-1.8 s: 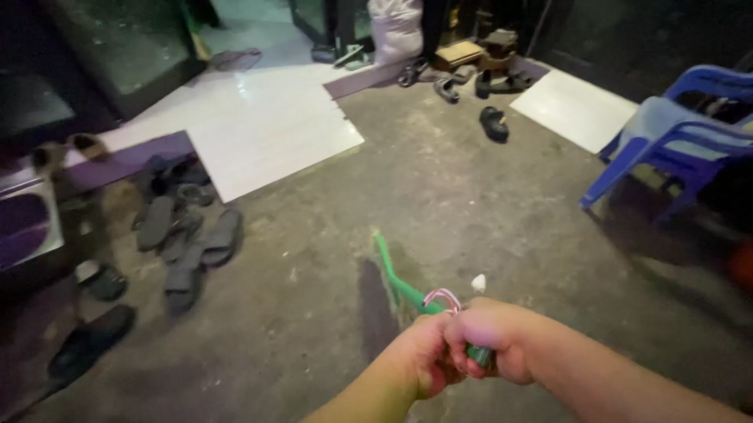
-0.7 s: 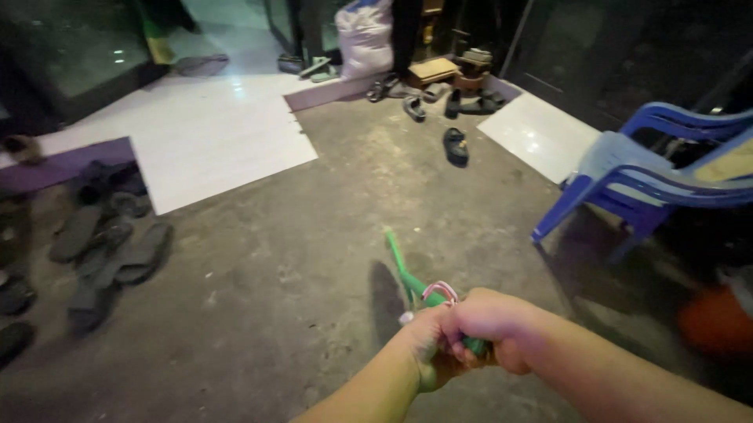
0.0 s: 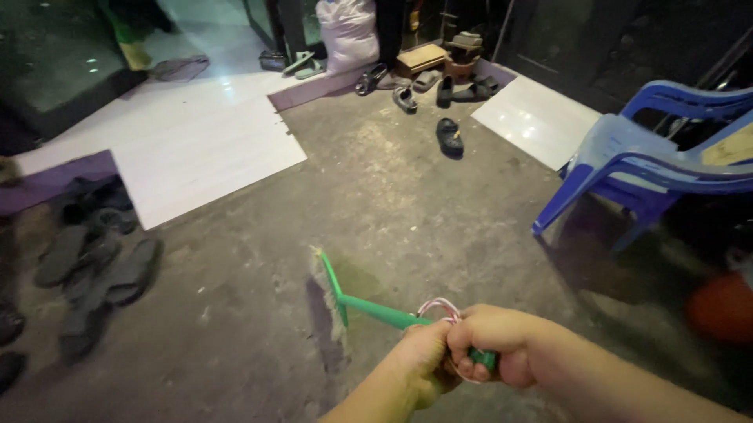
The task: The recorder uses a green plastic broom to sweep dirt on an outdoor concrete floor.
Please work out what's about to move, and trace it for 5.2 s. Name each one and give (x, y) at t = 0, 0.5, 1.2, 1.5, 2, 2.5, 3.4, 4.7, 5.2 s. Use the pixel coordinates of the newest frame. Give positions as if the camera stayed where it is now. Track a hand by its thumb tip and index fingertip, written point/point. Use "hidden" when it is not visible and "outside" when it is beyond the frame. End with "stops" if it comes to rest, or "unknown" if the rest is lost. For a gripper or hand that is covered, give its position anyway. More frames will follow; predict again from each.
green plastic broom: (374, 310) (443, 280) (449, 258) (597, 297) (625, 349) outside outside (675, 282) (621, 238)
left hand: (463, 326)/(468, 332) (477, 323)/(485, 313) (503, 315)/(508, 310) (619, 363)/(631, 358) (732, 417)/outside outside outside (752, 295)/outside (677, 247)/(686, 257)
right hand: (456, 353)/(452, 348) (458, 323)/(455, 314) (486, 328)/(476, 323) (608, 356)/(598, 347) outside outside outside outside/(739, 324) (684, 269)/(684, 269)

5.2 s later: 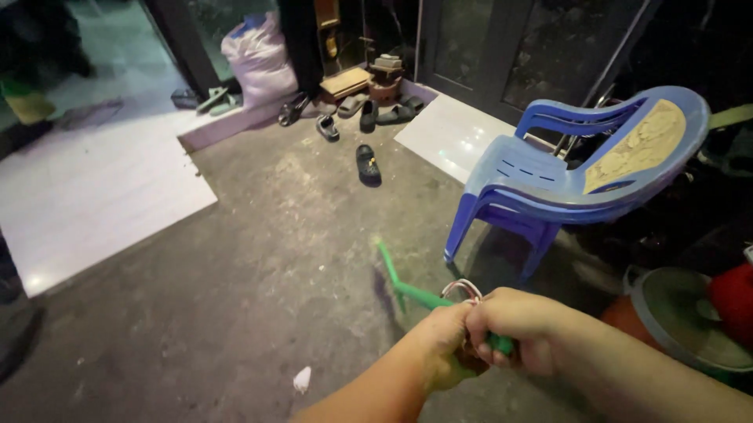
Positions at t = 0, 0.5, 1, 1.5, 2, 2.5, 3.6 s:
green plastic broom: (418, 296) (357, 305) (347, 277) (343, 299) (304, 270) (361, 251) (337, 258)
left hand: (483, 302)/(490, 316) (422, 306)/(422, 309) (408, 291)/(412, 297) (390, 293)/(393, 301) (376, 246)/(382, 248) (398, 239)/(401, 246) (372, 232)/(374, 235)
right hand: (474, 337)/(474, 337) (400, 331)/(396, 323) (394, 326)/(383, 317) (384, 319)/(382, 313) (386, 264)/(375, 261) (398, 256)/(394, 254) (371, 258)/(365, 259)

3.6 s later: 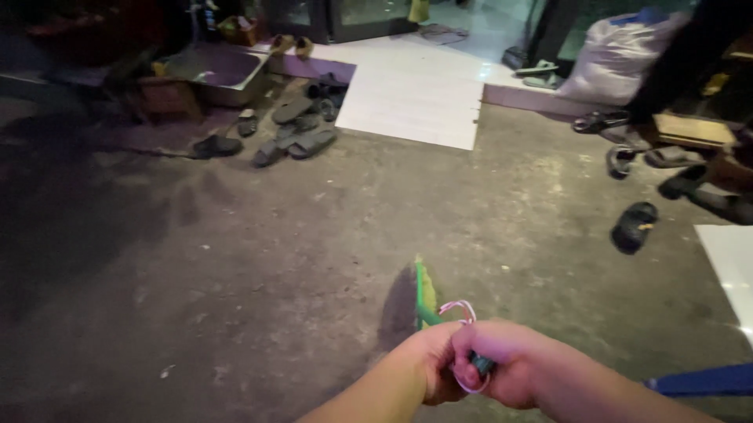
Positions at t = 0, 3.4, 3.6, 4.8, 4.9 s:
green plastic broom: (427, 314) (234, 145) (243, 141) (139, 142) (134, 141)
right hand: (457, 356)/(452, 349) (270, 160)/(274, 158) (284, 135)/(285, 131) (177, 146)/(181, 143) (176, 144)/(180, 142)

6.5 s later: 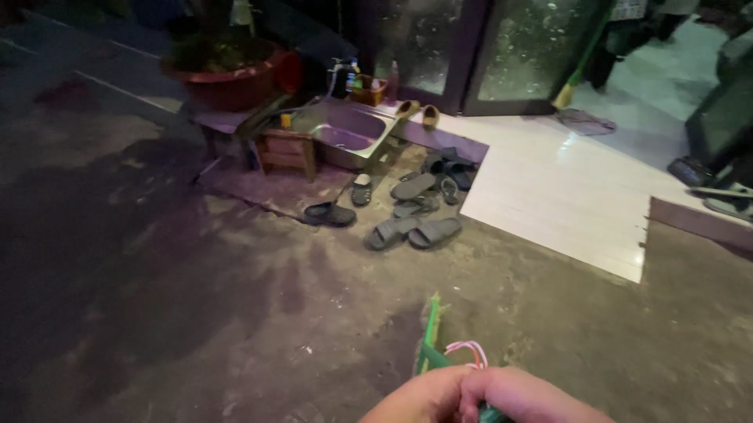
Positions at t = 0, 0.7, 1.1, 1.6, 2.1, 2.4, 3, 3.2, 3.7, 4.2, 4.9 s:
green plastic broom: (432, 354) (350, 284) (364, 281) (324, 217) (302, 224) (294, 211) (287, 222) (204, 242) (77, 246) (124, 243) (96, 204)
left hand: (463, 349)/(463, 360) (403, 300)/(403, 317) (410, 283)/(405, 301) (376, 221)/(375, 224) (343, 222)/(342, 226) (338, 214)/(338, 218) (308, 240)/(304, 241) (235, 245)/(232, 252) (148, 234)/(144, 246) (175, 241)/(165, 251) (138, 208)/(127, 217)
right hand: (460, 399)/(462, 401) (382, 329)/(374, 318) (392, 309)/(388, 306) (369, 231)/(364, 228) (333, 228)/(330, 226) (335, 225)/(331, 223) (308, 249)/(308, 247) (213, 265)/(213, 265) (130, 256)/(132, 254) (151, 259)/(151, 259) (101, 218)/(106, 223)

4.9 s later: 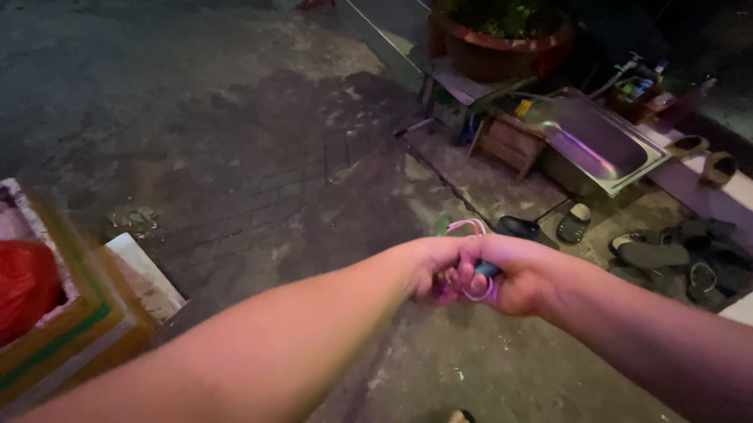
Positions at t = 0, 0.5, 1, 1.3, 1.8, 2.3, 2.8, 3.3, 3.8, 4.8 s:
green plastic broom: (445, 229) (387, 207) (462, 169) (366, 187) (312, 163) (280, 150) (271, 137) (273, 150) (349, 155) (416, 152)
left hand: (490, 256)/(472, 263) (463, 204)/(459, 221) (513, 196)/(505, 198) (419, 219)/(412, 216) (351, 187)/(362, 194) (321, 171)/(332, 175) (312, 160)/(325, 162) (329, 170)/(337, 172) (366, 176)/(370, 182) (444, 186)/(445, 189)
right hand: (456, 260)/(454, 265) (452, 225)/(442, 233) (493, 203)/(486, 199) (402, 219)/(399, 218) (330, 188)/(329, 190) (302, 181)/(302, 184) (296, 176)/(292, 178) (310, 176)/(308, 177) (342, 181)/(344, 182) (421, 190)/(424, 190)

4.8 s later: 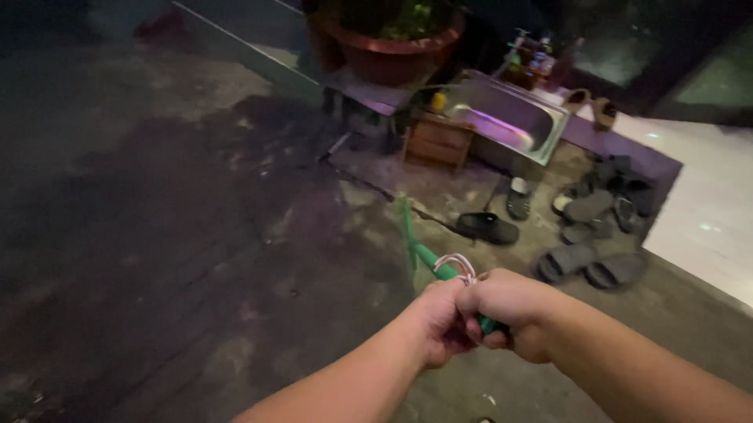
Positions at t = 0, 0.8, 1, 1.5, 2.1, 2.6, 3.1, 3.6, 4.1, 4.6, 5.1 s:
green plastic broom: (425, 255) (228, 338) (275, 308) (386, 284) (302, 289) (392, 283) (284, 267) (405, 161) (330, 125) (344, 103) (294, 105)
left hand: (477, 289)/(480, 294) (322, 323)/(319, 331) (357, 326)/(353, 321) (425, 306)/(427, 316) (373, 308)/(374, 310) (431, 306)/(425, 315) (359, 284)/(354, 285) (424, 180)/(429, 190) (372, 135)/(379, 143) (373, 115)/(377, 123) (342, 110)/(343, 115)
right hand: (461, 312)/(461, 308) (311, 353)/(307, 349) (342, 348)/(330, 337) (401, 336)/(398, 330) (360, 338)/(352, 332) (406, 334)/(403, 322) (350, 303)/(346, 298) (411, 194)/(411, 192) (377, 139)/(376, 140) (360, 119)/(360, 119) (330, 110)/(330, 109)

